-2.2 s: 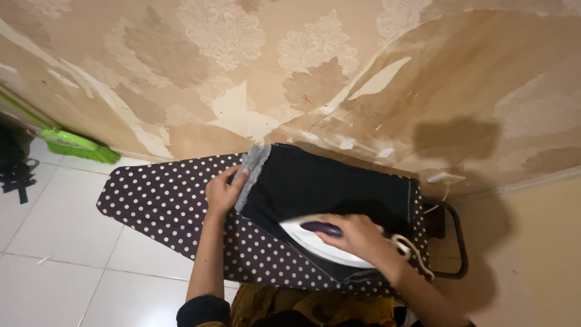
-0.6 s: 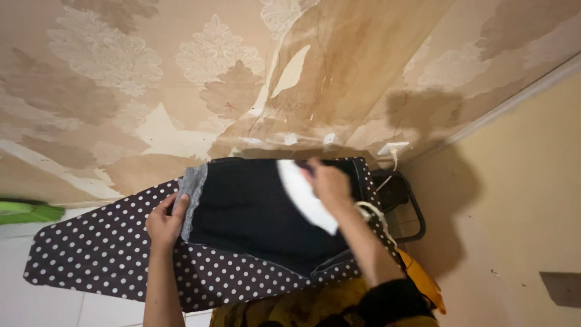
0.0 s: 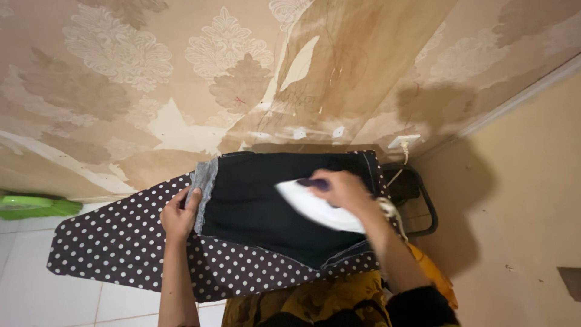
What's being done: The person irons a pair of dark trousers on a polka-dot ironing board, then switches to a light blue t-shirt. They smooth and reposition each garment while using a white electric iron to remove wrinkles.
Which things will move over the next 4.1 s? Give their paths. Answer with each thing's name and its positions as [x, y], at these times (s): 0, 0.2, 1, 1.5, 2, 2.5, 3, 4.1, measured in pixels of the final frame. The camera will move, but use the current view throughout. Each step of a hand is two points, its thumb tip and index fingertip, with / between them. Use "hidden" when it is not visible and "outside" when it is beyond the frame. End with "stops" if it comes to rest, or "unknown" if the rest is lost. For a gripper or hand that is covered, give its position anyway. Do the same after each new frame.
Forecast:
white electric iron: [324, 204] [265, 216] [359, 185] [286, 187] [400, 190] [410, 200] [414, 196] [414, 196]
left hand: [198, 190]/[190, 190] [198, 191]/[191, 189] [197, 189]/[189, 187] [196, 190]/[187, 189] [199, 189]/[189, 187] [199, 191]/[189, 189] [203, 177]/[186, 152] [220, 164]/[213, 154]
right hand: [311, 193]/[311, 187] [247, 209]/[251, 198] [350, 165]/[356, 158] [276, 168]/[285, 159] [401, 162]/[409, 158] [416, 173]/[423, 175] [375, 159]/[380, 147] [343, 157]/[342, 145]

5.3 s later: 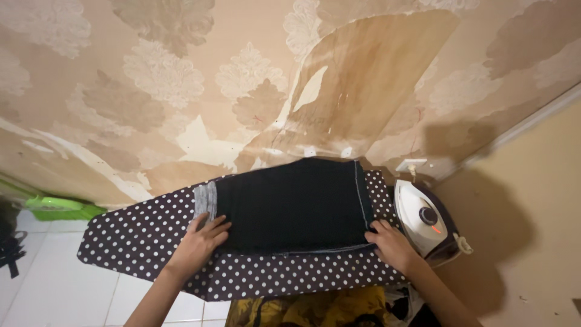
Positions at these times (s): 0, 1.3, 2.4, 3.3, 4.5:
white electric iron: [425, 221] [389, 189] [312, 225] [329, 239] [306, 202]
left hand: [212, 243]/[222, 237] [268, 223]/[253, 196] [253, 222]/[249, 196] [250, 219]/[247, 195] [244, 219]/[238, 195]
right hand: [378, 252]/[366, 238] [397, 180]/[397, 160] [313, 212]/[303, 198] [333, 226]/[322, 209] [307, 188]/[297, 172]

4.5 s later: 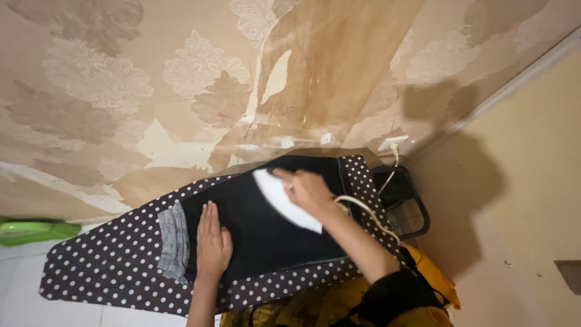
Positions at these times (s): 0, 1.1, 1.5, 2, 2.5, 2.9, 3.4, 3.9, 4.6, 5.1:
white electric iron: [289, 199] [273, 230] [315, 195] [326, 226] [282, 207] [234, 221] [328, 185] [294, 227] [304, 244] [264, 242]
left hand: [222, 229]/[212, 205] [210, 231]/[206, 208] [221, 229]/[210, 207] [221, 230]/[212, 209] [193, 217]/[189, 200] [182, 215]/[155, 209] [183, 217]/[158, 211] [185, 222]/[156, 213] [185, 220]/[153, 212] [184, 220]/[165, 213]
right hand: [287, 186]/[275, 170] [261, 221]/[251, 208] [308, 184]/[302, 171] [322, 216]/[314, 202] [272, 198]/[265, 184] [217, 214]/[211, 199] [322, 164]/[324, 151] [285, 224]/[277, 207] [299, 249]/[286, 234] [252, 249]/[241, 233]

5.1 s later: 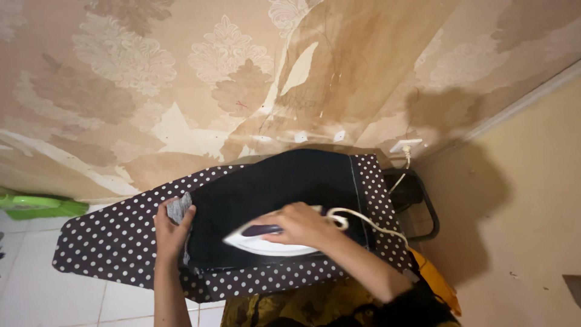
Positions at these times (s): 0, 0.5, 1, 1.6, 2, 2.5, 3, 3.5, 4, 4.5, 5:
white electric iron: [272, 235] [297, 231] [308, 214] [289, 192] [360, 196] [385, 216] [417, 212] [417, 211] [418, 211] [423, 206] [368, 207]
dark trousers with grey cuffs: [274, 211] [269, 213] [268, 214] [266, 215] [273, 215] [277, 212] [269, 213] [281, 214] [306, 215] [307, 211] [303, 217]
left hand: [194, 209]/[175, 200] [186, 206]/[172, 194] [187, 207]/[168, 192] [186, 208]/[167, 192] [188, 207]/[169, 191] [202, 204]/[178, 185] [360, 270]/[344, 223] [377, 234]/[376, 221] [349, 245]/[341, 217] [268, 260]/[270, 254] [249, 228]/[246, 217]
right hand: [260, 241]/[251, 224] [288, 224]/[285, 206] [298, 207]/[294, 189] [281, 177]/[282, 161] [355, 179]/[359, 164] [383, 201]/[385, 186] [416, 190]/[425, 181] [415, 189]/[424, 180] [414, 188]/[432, 174] [424, 187]/[429, 175] [368, 195]/[369, 176]

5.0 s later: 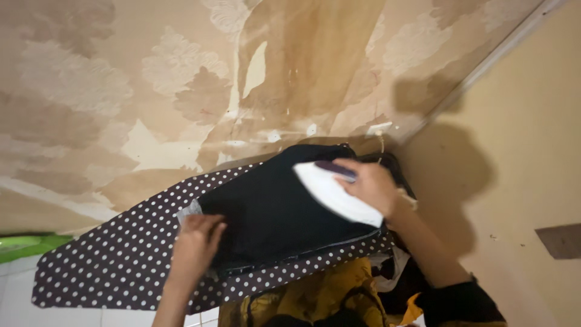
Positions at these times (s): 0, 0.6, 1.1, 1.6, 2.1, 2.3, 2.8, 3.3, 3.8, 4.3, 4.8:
white electric iron: [339, 191] [251, 217] [256, 216] [239, 204] [277, 216] [258, 231] [270, 238] [252, 245] [244, 245] [279, 204] [246, 208]
left hand: [225, 229]/[221, 219] [198, 220]/[184, 232] [191, 224]/[180, 230] [193, 224]/[183, 233] [189, 234]/[174, 227] [197, 240]/[179, 235] [184, 241]/[181, 235] stops
right hand: [337, 180]/[336, 161] [240, 220]/[236, 204] [251, 217]/[246, 199] [229, 196]/[232, 181] [273, 213]/[267, 198] [255, 231]/[246, 216] [270, 241]/[261, 228] [250, 246]/[240, 230] [241, 246]/[235, 229] [270, 197]/[269, 182] [238, 201]/[235, 186]

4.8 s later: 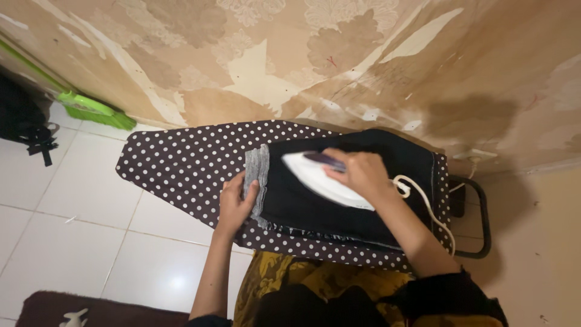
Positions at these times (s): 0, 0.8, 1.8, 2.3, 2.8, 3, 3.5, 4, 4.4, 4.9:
white electric iron: [329, 178] [390, 179] [390, 213] [391, 203] [416, 186] [454, 206] [468, 223] [468, 221] [479, 228] [479, 228]
left hand: [257, 182]/[252, 171] [257, 182]/[251, 170] [255, 180]/[249, 178] [256, 180]/[250, 175] [254, 180]/[249, 174] [254, 181]/[247, 175] [257, 181]/[249, 174] [258, 183]/[239, 167] [259, 183]/[246, 160] [267, 201]/[245, 208]
right hand: [326, 168]/[328, 152] [393, 159]/[404, 148] [400, 197]/[406, 185] [395, 187]/[400, 175] [423, 169]/[439, 159] [463, 182]/[476, 188] [480, 200]/[488, 196] [478, 195]/[496, 192] [386, 254]/[395, 230] [392, 248]/[396, 239]

